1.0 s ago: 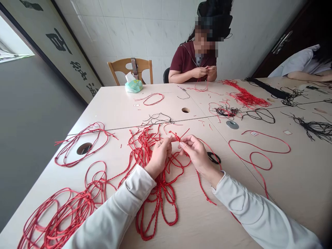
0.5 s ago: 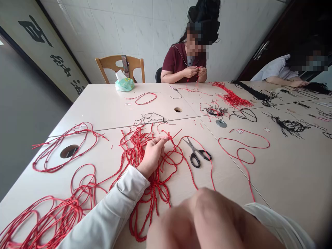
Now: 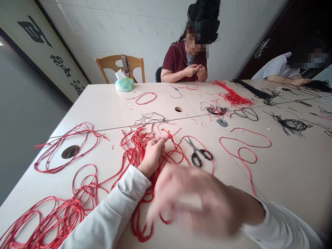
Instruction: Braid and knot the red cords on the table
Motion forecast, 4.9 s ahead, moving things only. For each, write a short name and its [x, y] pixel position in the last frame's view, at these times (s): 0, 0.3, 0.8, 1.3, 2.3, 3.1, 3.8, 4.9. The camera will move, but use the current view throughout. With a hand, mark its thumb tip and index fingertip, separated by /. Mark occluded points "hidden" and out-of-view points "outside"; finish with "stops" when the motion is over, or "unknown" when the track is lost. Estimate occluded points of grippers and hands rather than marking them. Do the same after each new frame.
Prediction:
red braided cord with knotting strand: [170, 137] [172, 138] [176, 141] [176, 141] [171, 134] [171, 133] [178, 140] [177, 139]
left hand: [170, 136]/[164, 143] [170, 137]/[167, 143] [176, 142]/[175, 143] [176, 143]/[175, 144] [173, 134]/[172, 139] [172, 131]/[168, 136] [182, 144]/[176, 151] [182, 144]/[176, 146]
right hand: [171, 174]/[166, 172] [176, 144]/[174, 141] [179, 144]/[178, 148] [180, 144]/[178, 149] [166, 151]/[168, 149] [177, 148]/[177, 151] [181, 140]/[180, 144] [180, 141]/[178, 142]

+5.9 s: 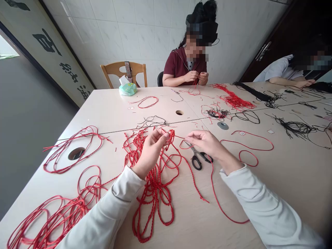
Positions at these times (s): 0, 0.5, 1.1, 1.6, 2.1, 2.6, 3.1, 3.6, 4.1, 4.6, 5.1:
red braided cord with knotting strand: [172, 136] [174, 139] [176, 139] [181, 138] [179, 139] [177, 140] [175, 138] [175, 138] [177, 138] [180, 139] [179, 139]
left hand: [170, 135]/[167, 137] [172, 136]/[170, 139] [173, 136]/[170, 139] [184, 144]/[182, 143] [182, 140]/[183, 141] [177, 137]/[179, 143] [177, 139]/[176, 140] [177, 137]/[176, 139] [179, 138]/[177, 141] [181, 142]/[180, 143] [179, 141]/[176, 142]
right hand: [187, 140]/[188, 144] [177, 143]/[174, 145] [179, 139]/[176, 142] [183, 137]/[181, 141] [181, 138]/[182, 141] [183, 140]/[181, 142] [185, 144]/[185, 147] [180, 141]/[179, 142] [178, 141]/[177, 144] [183, 143]/[181, 142] [183, 141]/[176, 140]

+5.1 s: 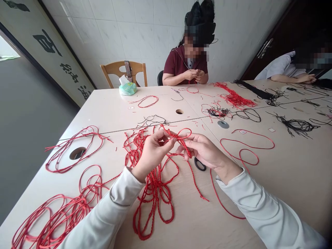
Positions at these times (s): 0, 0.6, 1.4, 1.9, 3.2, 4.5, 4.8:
left hand: [178, 140]/[176, 141] [179, 138]/[171, 143] [181, 139]/[177, 145] [184, 144]/[183, 150] [181, 141]/[177, 147] unknown
right hand: [182, 140]/[176, 139] [187, 135]/[184, 130] [182, 139]/[182, 139] [189, 130]/[190, 132] [181, 138]/[182, 141] [177, 141]/[177, 147] [179, 142]/[181, 149]

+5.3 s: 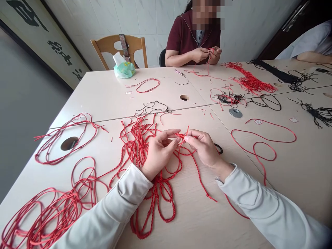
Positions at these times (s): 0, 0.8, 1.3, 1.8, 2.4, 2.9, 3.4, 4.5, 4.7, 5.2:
red braided cord with knotting strand: [182, 137] [183, 138] [183, 138] [181, 137] [195, 124] hidden [159, 222] [162, 211] [164, 216] [165, 218]
left hand: [182, 139]/[180, 131] [183, 140]/[180, 133] [182, 139]/[178, 134] [182, 139]/[176, 132] [179, 142]/[177, 128] outside/[138, 212] [155, 245]/[161, 217] [159, 224]/[163, 212] [159, 223]/[162, 214] [161, 223]/[161, 217]
right hand: [185, 136]/[191, 145] [188, 135]/[195, 144] [189, 134]/[193, 146] [187, 134]/[195, 145] [201, 121]/[205, 133] unknown

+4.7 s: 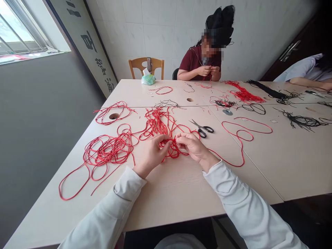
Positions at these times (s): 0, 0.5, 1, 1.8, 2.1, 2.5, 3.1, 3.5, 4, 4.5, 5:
right hand: [176, 140]/[177, 141] [176, 137]/[179, 141] [175, 142]/[175, 142] [176, 139]/[175, 140] [175, 142]/[175, 143] [174, 141]/[175, 142] [177, 137]/[177, 140] [177, 137]/[178, 141] [185, 129]/[186, 131] [176, 140]/[177, 141] [177, 140]/[179, 142]

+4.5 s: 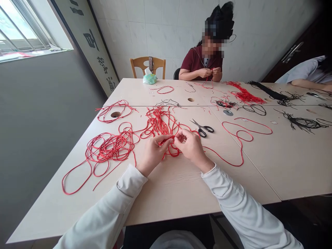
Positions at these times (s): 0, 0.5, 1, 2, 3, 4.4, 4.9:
left hand: [174, 140]/[174, 138] [171, 140]/[172, 140] [173, 140]/[172, 143] [173, 138]/[173, 140] [170, 135]/[170, 140] stops
right hand: [176, 138]/[177, 139] [177, 138]/[179, 140] [180, 133]/[183, 137] [177, 133]/[178, 135] [175, 138]/[174, 139] stops

